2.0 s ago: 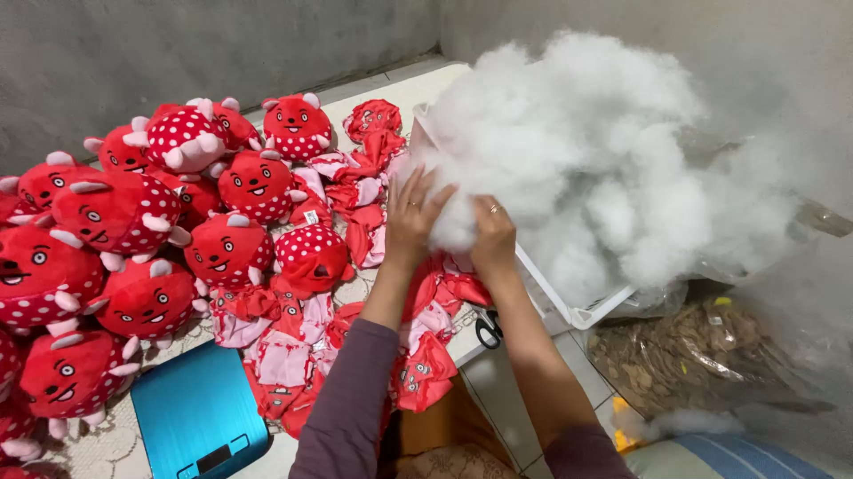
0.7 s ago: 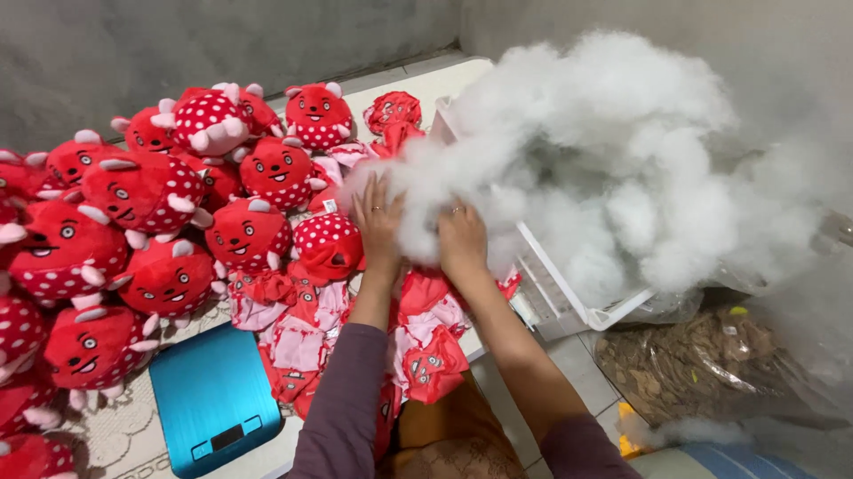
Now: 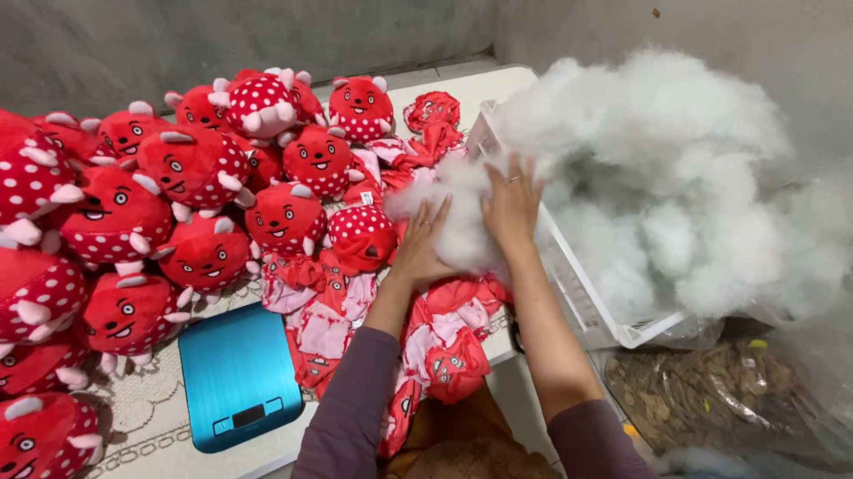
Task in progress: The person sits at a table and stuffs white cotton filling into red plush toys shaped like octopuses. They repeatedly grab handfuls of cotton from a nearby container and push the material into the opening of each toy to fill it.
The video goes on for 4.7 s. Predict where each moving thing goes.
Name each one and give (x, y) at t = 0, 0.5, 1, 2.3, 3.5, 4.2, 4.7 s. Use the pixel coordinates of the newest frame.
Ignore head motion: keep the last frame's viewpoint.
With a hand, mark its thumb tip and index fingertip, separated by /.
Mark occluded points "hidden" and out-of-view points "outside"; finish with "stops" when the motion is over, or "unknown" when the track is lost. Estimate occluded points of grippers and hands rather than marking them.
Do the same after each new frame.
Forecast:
red polka-dot plush toy: (361, 236) (361, 236) (361, 236) (361, 236) (349, 224) (355, 213) (357, 231)
large clump of white cotton: (458, 217) (469, 206) (498, 224) (502, 225) (477, 226) stops
small tuft of white cotton: hidden hidden hidden (424, 217) (371, 226) (347, 239) (351, 261)
left hand: (468, 279)/(451, 196) (469, 259)/(482, 205) (457, 271)/(453, 240) (416, 228)/(410, 198) (378, 231)/(361, 211) (352, 249)/(339, 219) (344, 247)/(330, 223)
right hand: (483, 196)/(487, 166) (494, 231)/(501, 201) (444, 215)/(453, 189) (433, 209)/(429, 204) (374, 218)/(366, 194) (354, 247)/(337, 223) (348, 277)/(350, 268)

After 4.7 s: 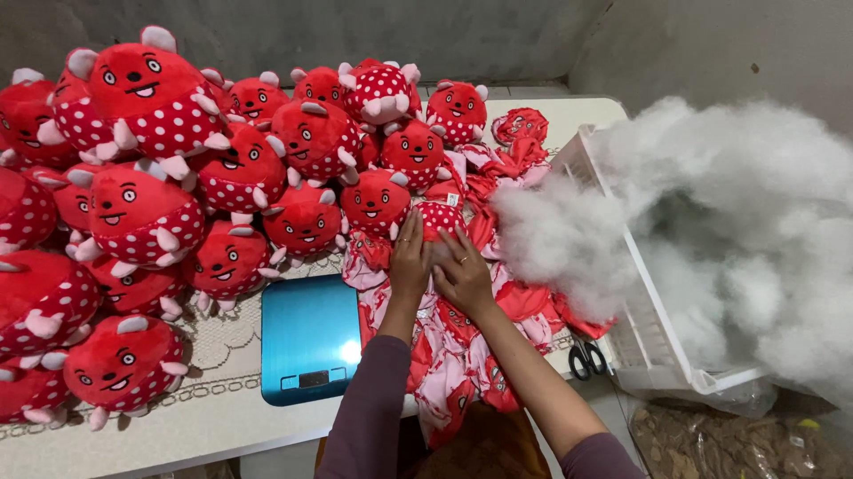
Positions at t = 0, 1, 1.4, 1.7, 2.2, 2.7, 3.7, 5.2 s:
left hand: (428, 236)/(422, 211) (442, 245)/(446, 226) (437, 255)/(449, 217) (428, 248)/(438, 214) stops
right hand: (431, 265)/(432, 257) (455, 237)/(448, 224) (459, 236)/(449, 218) (449, 265)/(458, 227) (439, 215)/(438, 208) (453, 243)/(442, 217) (438, 210)/(428, 194) (448, 227)/(433, 201)

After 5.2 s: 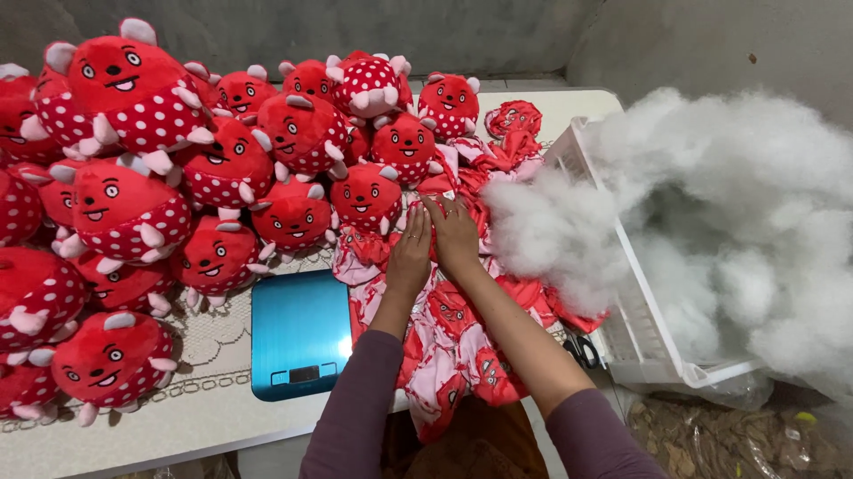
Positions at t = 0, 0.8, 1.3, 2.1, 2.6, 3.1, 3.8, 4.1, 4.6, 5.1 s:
large clump of white cotton: (550, 236) (550, 236) (550, 236) (550, 236) (561, 233) (574, 236) stops
left hand: (421, 244)/(428, 214) (429, 247)/(431, 208) (429, 240)/(435, 215) (422, 236)/(429, 212) (447, 250)/(441, 210) (499, 212)/(501, 177) (495, 212)/(496, 201) (485, 218)/(484, 211) (477, 227)/(478, 217) (480, 229)/(479, 223)
right hand: (440, 221)/(425, 195) (454, 236)/(429, 191) (433, 210)/(421, 193) (428, 216)/(418, 190) (480, 216)/(503, 153) (497, 219)/(504, 194) (499, 213)/(500, 202) (489, 210)/(492, 207) (493, 207)/(496, 210) (497, 209)/(497, 209)

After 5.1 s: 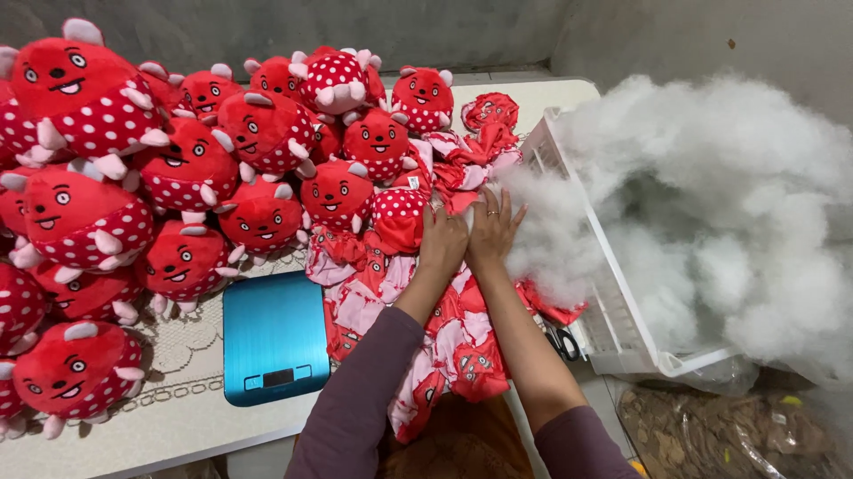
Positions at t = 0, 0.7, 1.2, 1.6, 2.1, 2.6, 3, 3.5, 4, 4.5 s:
small tuft of white cotton: (467, 220) (465, 220) (466, 218) (467, 217) (463, 226) (436, 204) (427, 204) (419, 213) (414, 232) (404, 224)
left hand: (458, 226)/(457, 220) (459, 227)/(456, 219) (461, 217)/(460, 193) (460, 228)/(459, 219) (457, 232)/(456, 227) (422, 208)/(421, 196) (414, 208)/(416, 183) (412, 237)/(402, 198) (406, 224)/(399, 209) (404, 227)/(399, 200)
right hand: (474, 204)/(475, 205) (469, 203)/(475, 204) (467, 205)/(471, 201) (469, 203)/(474, 203) (470, 203)/(476, 209) (482, 208)/(481, 193) (421, 210)/(416, 181) (422, 223)/(418, 203) (417, 243)/(416, 234) (405, 211)/(397, 189)

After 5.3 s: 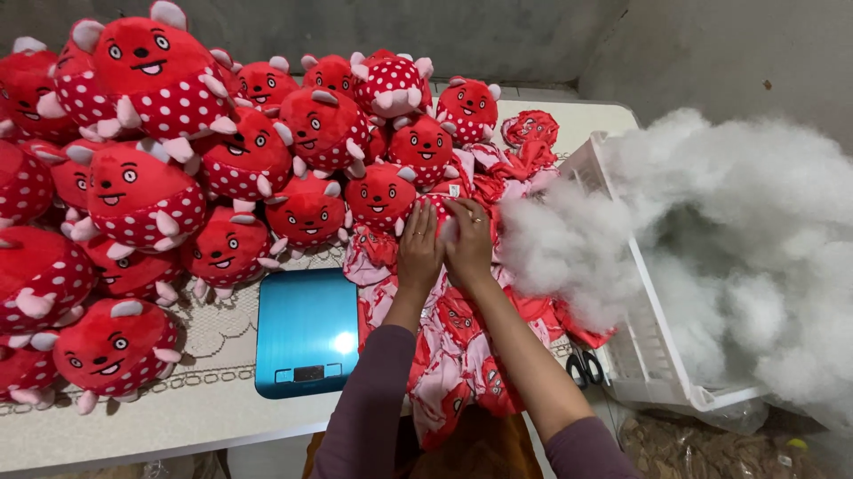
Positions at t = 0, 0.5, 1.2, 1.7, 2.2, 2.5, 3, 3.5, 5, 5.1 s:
left hand: (440, 232)/(436, 206) (443, 231)/(438, 207) (444, 235)/(443, 209) (437, 248)/(450, 205) (436, 240)/(450, 213) (439, 239)/(451, 212) (432, 236)/(444, 213) (437, 237)/(451, 210) stops
right hand: (449, 239)/(445, 202) (447, 240)/(444, 211) (442, 206)/(435, 196) (456, 226)/(452, 192) (446, 208)/(436, 186) (444, 220)/(438, 187) (443, 215)/(431, 188) (451, 245)/(439, 185) (456, 245)/(442, 200) (455, 244)/(443, 202)

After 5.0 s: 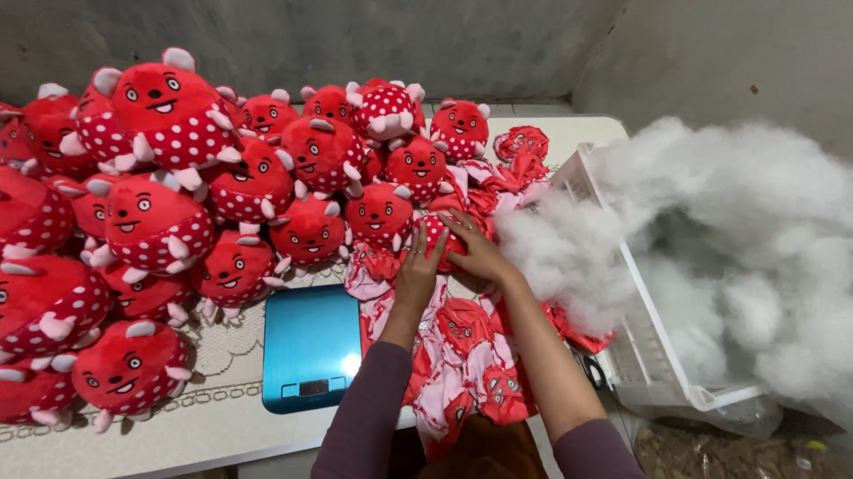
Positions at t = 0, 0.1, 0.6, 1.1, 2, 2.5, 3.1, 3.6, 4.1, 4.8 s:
right hand: (451, 257)/(436, 215) (451, 256)/(437, 217) (436, 224)/(430, 210) (457, 240)/(444, 221) (463, 229)/(457, 233) (452, 259)/(455, 238) (446, 258)/(440, 230) (449, 258)/(454, 233) (444, 256)/(444, 248) (452, 247)/(443, 206)

